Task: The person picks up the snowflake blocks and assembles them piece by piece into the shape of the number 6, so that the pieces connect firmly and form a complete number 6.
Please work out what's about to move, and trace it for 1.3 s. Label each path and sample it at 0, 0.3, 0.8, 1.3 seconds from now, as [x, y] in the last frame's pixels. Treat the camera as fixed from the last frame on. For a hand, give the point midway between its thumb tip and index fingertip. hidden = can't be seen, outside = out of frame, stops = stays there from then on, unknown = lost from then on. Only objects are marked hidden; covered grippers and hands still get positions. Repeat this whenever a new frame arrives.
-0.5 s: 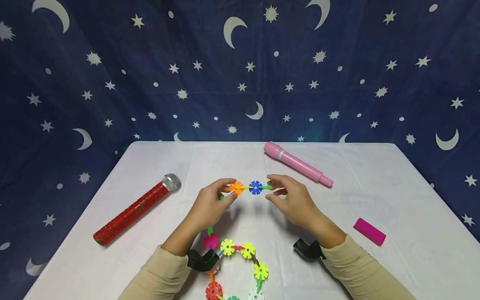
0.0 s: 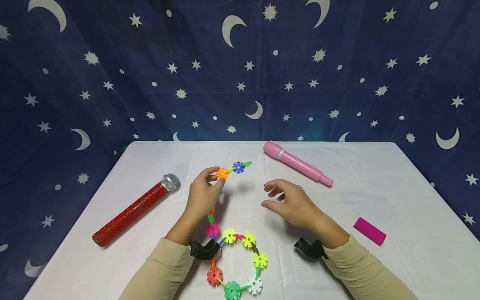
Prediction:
colorful snowflake block assembly shaped like a 6: [229, 236] [233, 224] [236, 226] [236, 227]
left hand: [223, 173] [216, 168] [230, 179] [241, 188]
right hand: [264, 198] [257, 223] [263, 229] [266, 229]

